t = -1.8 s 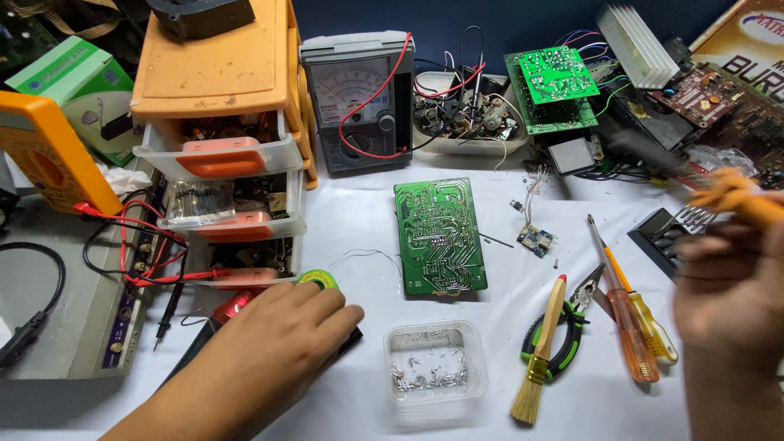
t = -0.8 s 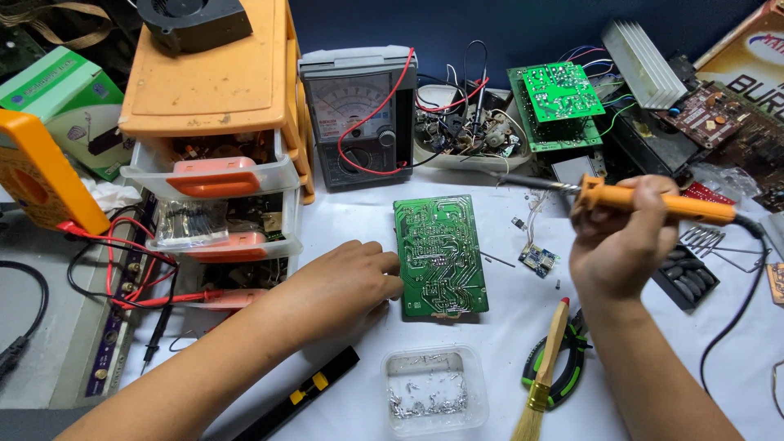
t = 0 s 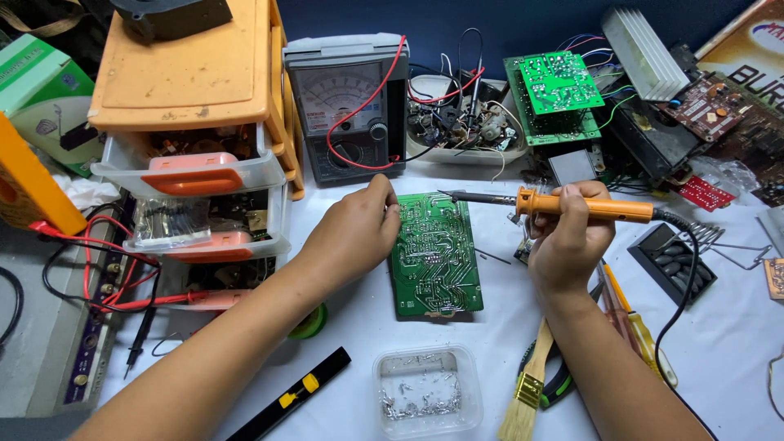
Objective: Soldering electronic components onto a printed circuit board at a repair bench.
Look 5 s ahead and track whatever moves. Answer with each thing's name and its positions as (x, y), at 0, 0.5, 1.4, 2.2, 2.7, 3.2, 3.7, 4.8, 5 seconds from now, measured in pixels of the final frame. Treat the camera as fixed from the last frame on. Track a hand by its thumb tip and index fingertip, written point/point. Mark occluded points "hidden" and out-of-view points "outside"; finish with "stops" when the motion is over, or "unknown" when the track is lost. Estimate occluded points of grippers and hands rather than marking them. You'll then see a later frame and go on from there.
orange soldering iron: (551, 205) (540, 212) (527, 217) (524, 216) (522, 212) (522, 211) (523, 213) stops
left hand: (390, 209)/(390, 209) (386, 206)/(386, 204) (385, 213)/(384, 213) (391, 220)/(386, 220) (393, 225)/(391, 223) stops
right hand: (573, 184)/(560, 195) (561, 195)/(551, 204) (544, 204)/(534, 210) (538, 205)/(530, 209) (536, 202)/(528, 205) (536, 200)/(528, 204) (538, 201)/(529, 205) (541, 204)/(532, 208) (542, 205)/(533, 210)

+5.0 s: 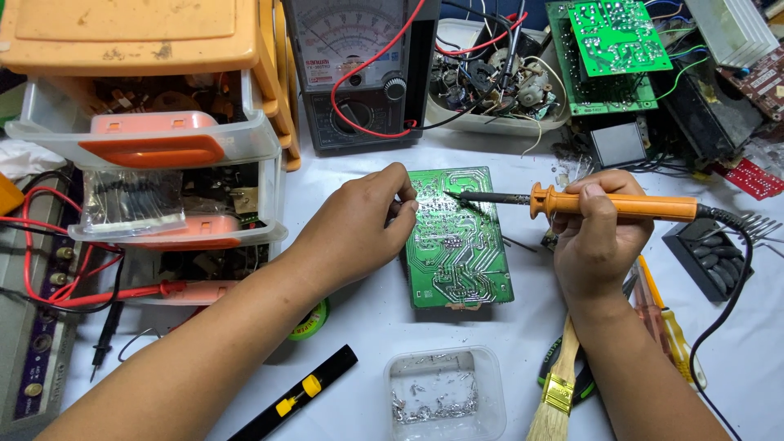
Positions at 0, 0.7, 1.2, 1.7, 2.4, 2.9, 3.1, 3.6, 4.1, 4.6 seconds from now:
orange soldering iron: (568, 203) (568, 204) (572, 207) (569, 208) (624, 184) (598, 222) (602, 226) (599, 230) (608, 232) (615, 239)
right hand: (590, 190)/(576, 196) (589, 193)/(575, 198) (591, 192)/(576, 200) (590, 193)/(575, 201) (658, 172)/(640, 179) (626, 206)/(606, 213) (631, 209)/(612, 217) (627, 214)/(606, 219) (637, 215)/(623, 222) (637, 222)/(632, 233)

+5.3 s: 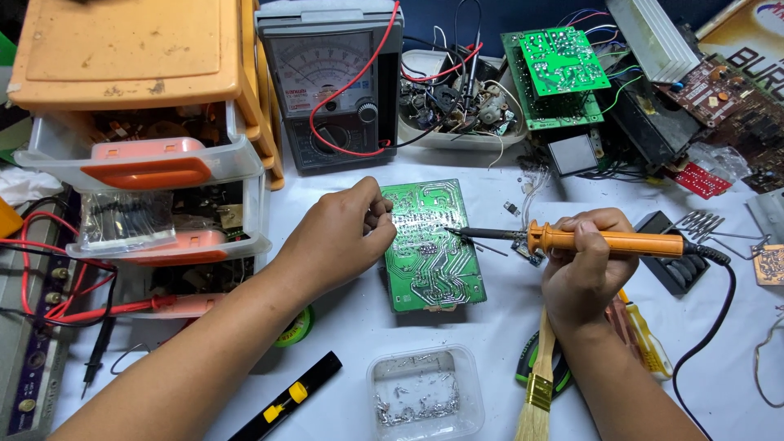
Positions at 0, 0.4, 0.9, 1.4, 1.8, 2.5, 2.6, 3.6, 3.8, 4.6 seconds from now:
orange soldering iron: (564, 240) (563, 241) (561, 248) (562, 253) (560, 252) (564, 254) (565, 257) stops
right hand: (583, 223)/(576, 229) (583, 225)/(578, 230) (581, 238)/(575, 242) (581, 243)/(577, 248) (580, 244)/(575, 248) (583, 246)/(578, 253) stops

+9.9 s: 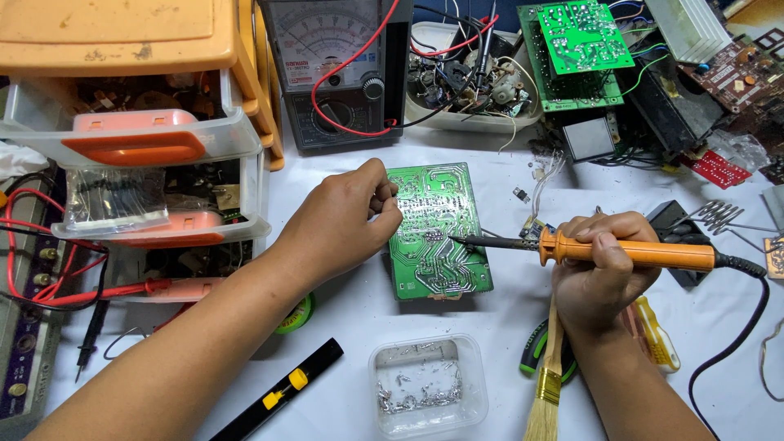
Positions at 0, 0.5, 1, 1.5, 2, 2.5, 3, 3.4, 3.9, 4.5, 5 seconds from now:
right hand: (599, 239)/(589, 247) (599, 241)/(590, 247) (598, 245)/(590, 250) (597, 246)/(587, 251) (597, 247)/(588, 252) (593, 250)/(584, 255) (591, 255)/(582, 258) (599, 247)/(591, 251) (599, 242)/(590, 248) (592, 250)/(583, 252) (589, 252)/(578, 254)

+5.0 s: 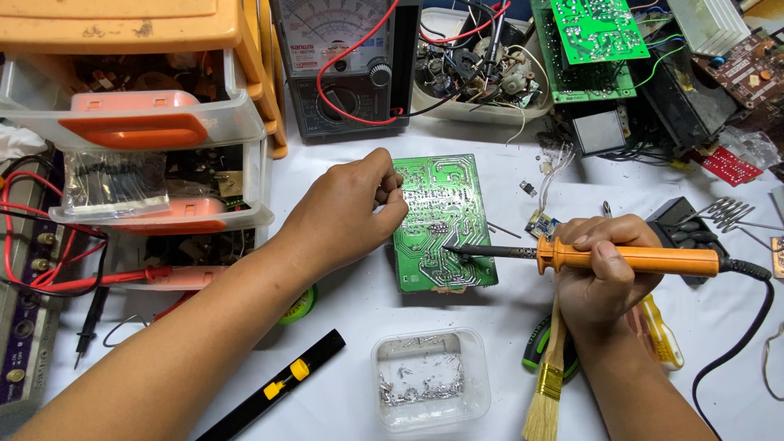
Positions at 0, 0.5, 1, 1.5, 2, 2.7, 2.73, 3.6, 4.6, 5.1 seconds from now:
right hand: (598, 248)/(587, 249) (608, 242)/(597, 247) (608, 236)/(598, 244) (605, 239)/(595, 244) (603, 240)/(593, 245) (599, 245)/(587, 248) (599, 246)/(587, 249) (600, 246)/(590, 247) (607, 234)/(596, 240) (608, 237)/(596, 245)

